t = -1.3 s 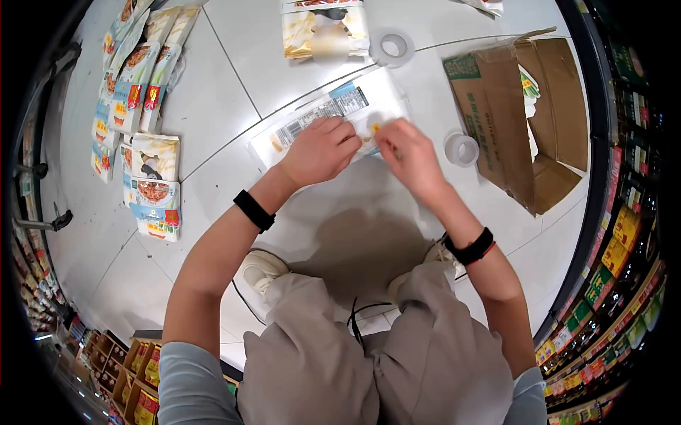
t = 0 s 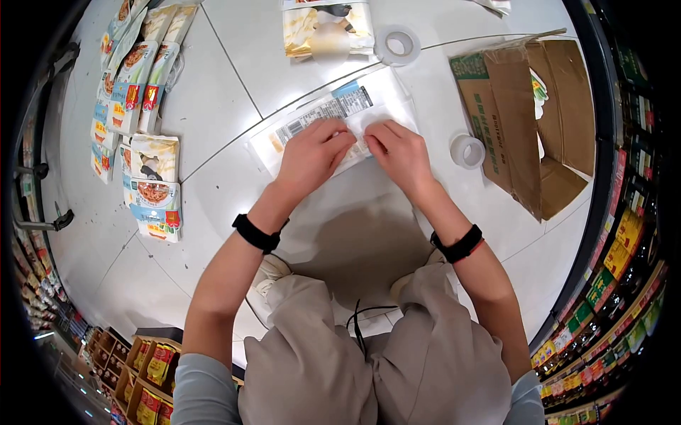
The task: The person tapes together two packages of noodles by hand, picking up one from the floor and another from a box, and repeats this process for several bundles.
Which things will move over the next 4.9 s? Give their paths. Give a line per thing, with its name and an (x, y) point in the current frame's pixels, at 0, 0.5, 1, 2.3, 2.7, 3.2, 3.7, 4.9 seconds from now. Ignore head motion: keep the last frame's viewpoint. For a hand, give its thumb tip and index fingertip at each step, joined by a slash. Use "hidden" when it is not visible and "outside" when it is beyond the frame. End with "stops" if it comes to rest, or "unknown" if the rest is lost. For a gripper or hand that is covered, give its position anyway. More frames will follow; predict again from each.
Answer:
taped green and white noodle bundle: (332, 125) (334, 127) (333, 125) (344, 104) outside outside outside outside
blue and white noodle package: (155, 187) (155, 187) (155, 187) (155, 187) (155, 187) (155, 187) (161, 182) (348, 163)
green scallion noodle packet: (538, 96) (538, 96) (538, 96) (538, 96) (538, 96) (538, 96) (541, 69) (409, 178)
left hand: (344, 142)/(351, 136) (344, 146)/(350, 139) (339, 192)/(352, 156) (318, 161)/(320, 123) (310, 19)/(297, 2) (323, 8)/outside (148, 223)/(139, 233) (325, 115)/(326, 88)
right hand: (370, 136)/(370, 131) (359, 150)/(360, 145) (386, 156)/(398, 150) (378, 101)/(381, 67) (419, 29)/outside (580, 143)/(578, 144) (530, 77)/(527, 76) (402, 165)/(390, 153)

